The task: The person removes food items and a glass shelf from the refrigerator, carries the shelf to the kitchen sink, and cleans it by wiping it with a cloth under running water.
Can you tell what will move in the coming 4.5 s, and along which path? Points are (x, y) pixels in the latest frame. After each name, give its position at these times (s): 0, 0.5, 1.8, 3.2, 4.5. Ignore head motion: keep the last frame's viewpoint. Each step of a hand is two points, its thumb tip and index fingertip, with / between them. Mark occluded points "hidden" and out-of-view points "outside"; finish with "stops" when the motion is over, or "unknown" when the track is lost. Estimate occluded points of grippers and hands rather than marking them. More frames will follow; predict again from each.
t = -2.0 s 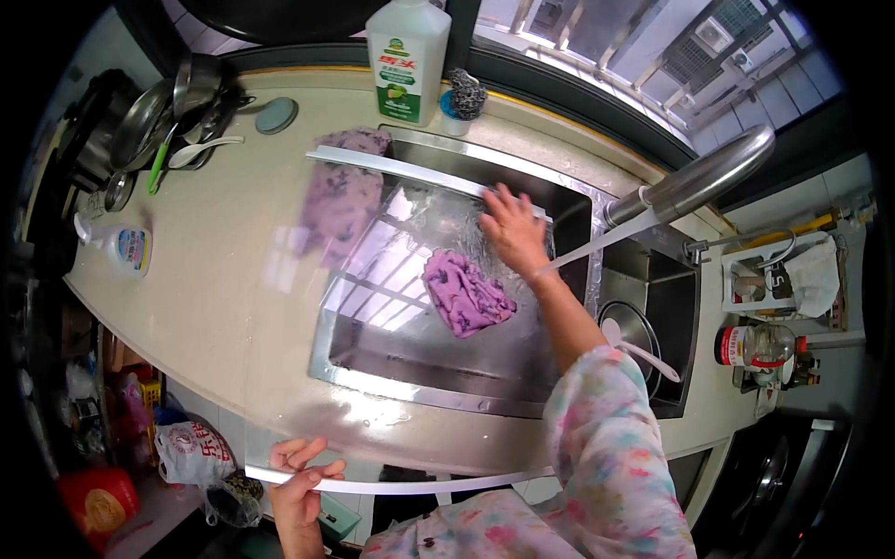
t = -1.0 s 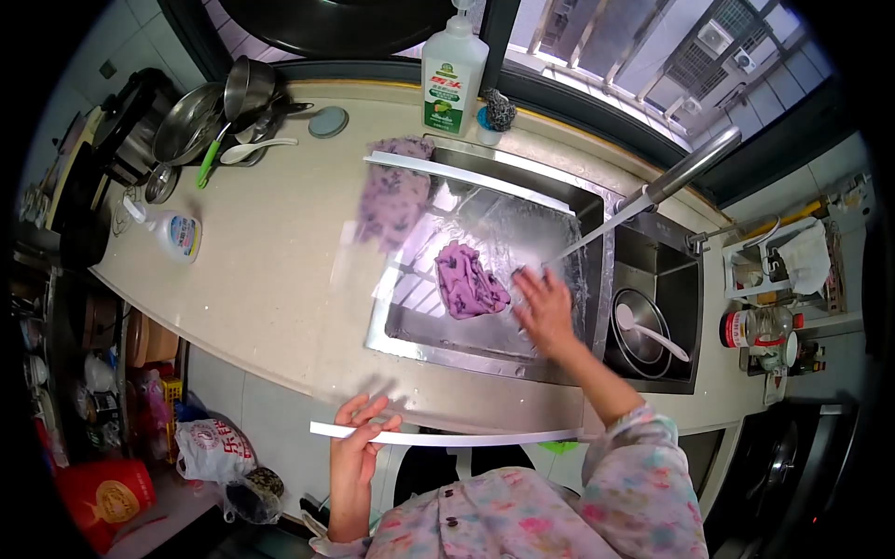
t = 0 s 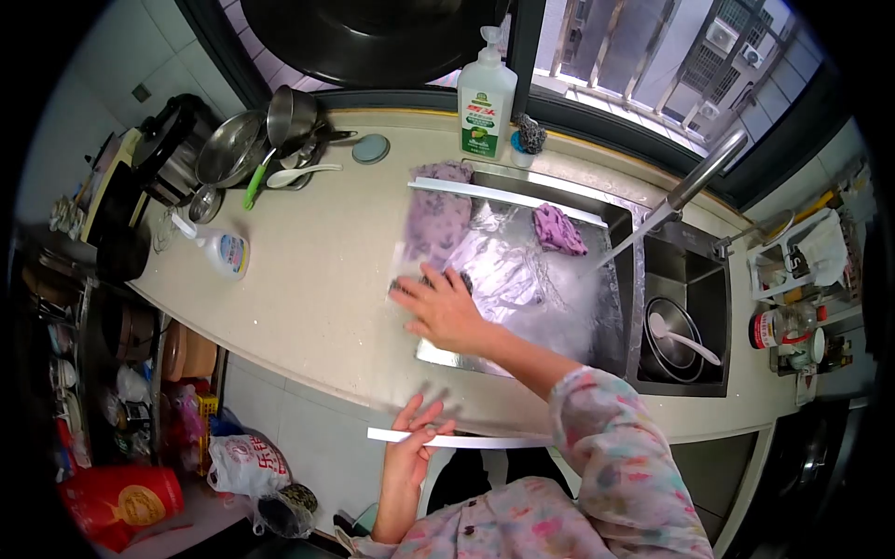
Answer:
glass shelf with white trim: (496, 307) (496, 304) (496, 296) (518, 310) (517, 310)
purple patterned cloth: (558, 229) (558, 229) (558, 229) (558, 229) (560, 258)
dark gray scouring pad: (450, 285) (488, 253) (488, 205) hidden (624, 180)
left hand: (431, 434)/(417, 398) (430, 426)/(423, 397) (428, 427)/(423, 403) (423, 427)/(419, 426) (427, 419)/(424, 419)
right hand: (411, 326)/(398, 294) (448, 278)/(439, 254) (442, 208)/(442, 193) (616, 223)/(616, 220) (581, 266)/(589, 260)

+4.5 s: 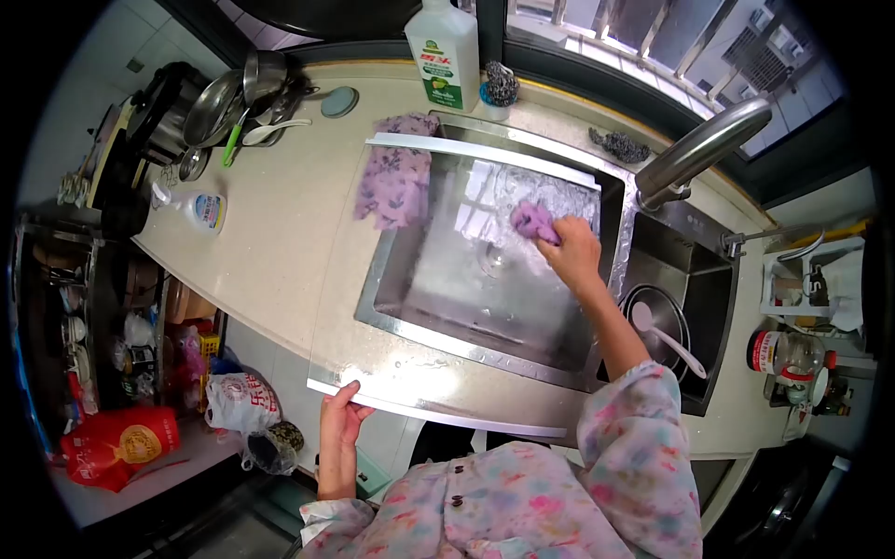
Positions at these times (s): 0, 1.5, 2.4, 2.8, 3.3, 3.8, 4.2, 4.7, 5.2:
glass shelf with white trim: (464, 279) (438, 289) (443, 277) (444, 277) (451, 278) (456, 281) (457, 279) stops
purple patterned cloth: (536, 224) (413, 315) (414, 237) (419, 224) (546, 177) (525, 362) (574, 195) (591, 334) (575, 201)
left hand: (354, 383)/(352, 382) (343, 397)/(338, 372) (346, 395)/(346, 382) (349, 395)/(348, 383) (353, 393)/(350, 381) (354, 392)/(354, 375) (351, 391)/(349, 380) (350, 390)/(349, 377) (348, 382)/(351, 381)
right hand: (543, 239)/(556, 233) (393, 353)/(383, 332) (397, 264)/(394, 253) (401, 239)/(400, 230) (526, 183)/(544, 166) (535, 383)/(531, 364) (570, 209)/(578, 191) (596, 354)/(594, 333) (588, 212)/(586, 197)

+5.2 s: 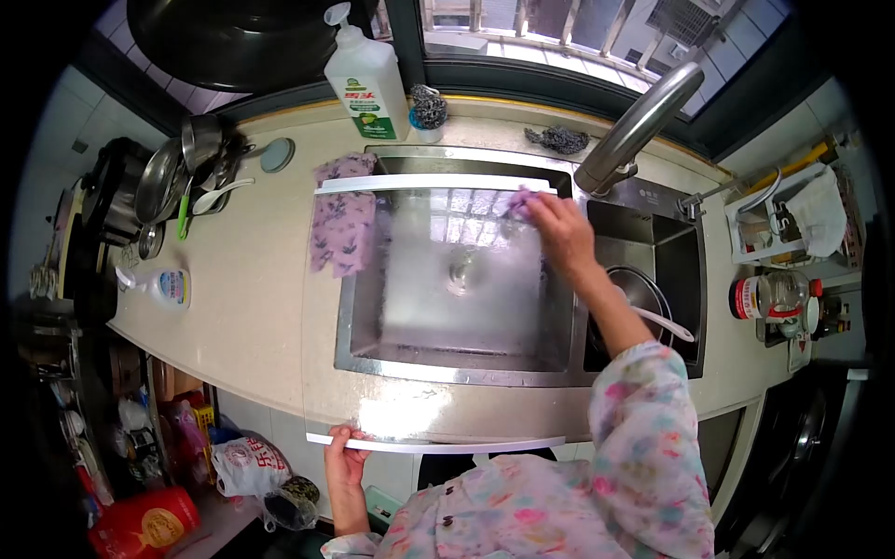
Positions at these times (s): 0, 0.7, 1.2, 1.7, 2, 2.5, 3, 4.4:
purple patterned cloth: (524, 205) (511, 243) (498, 240) (512, 260) (505, 262) (527, 265) (503, 248) (519, 248)
left hand: (344, 431)/(346, 429) (329, 446)/(328, 443) (519, 250)/(508, 245) (501, 244)/(504, 242) (484, 252)/(491, 251) (517, 258)/(497, 248) (516, 254)/(501, 228) (463, 289)/(435, 254)
right hand: (538, 216)/(532, 202) (627, 138)/(628, 146) (533, 262)/(534, 244) (643, 176)/(646, 167) (651, 136)/(637, 140) (530, 252)/(525, 242) (479, 237)/(465, 228) (504, 244)/(509, 228)

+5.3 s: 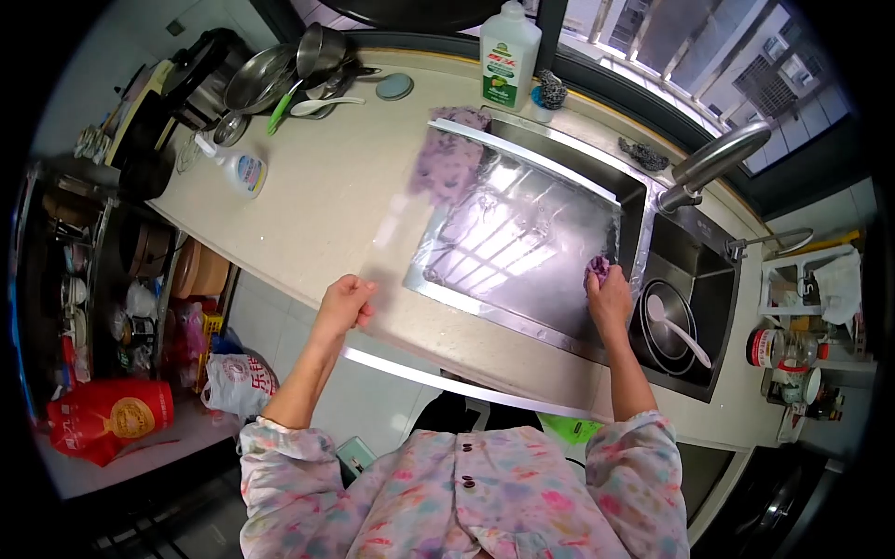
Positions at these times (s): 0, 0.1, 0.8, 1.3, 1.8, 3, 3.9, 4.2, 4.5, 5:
purple patterned cloth: (598, 268) (596, 270) (593, 246) (485, 193) (394, 278) (572, 320) (536, 206) (541, 320) (573, 347) (559, 373)
left hand: (373, 283)/(369, 296) (373, 281)/(368, 292) (373, 283)/(371, 291) (374, 284)/(373, 291) (373, 288)/(374, 294) (379, 290)/(377, 298) (383, 288)/(382, 299) (387, 284)/(386, 290) (398, 271)/(397, 271) (399, 275)/(409, 264)
right hand: (595, 274)/(608, 277) (595, 276)/(606, 277) (601, 253)/(601, 242) (492, 202)/(491, 188) (403, 291)/(391, 273) (575, 338)/(592, 314) (542, 217)/(543, 208) (553, 330)/(555, 307) (568, 367)/(581, 344) (559, 388)/(573, 371)

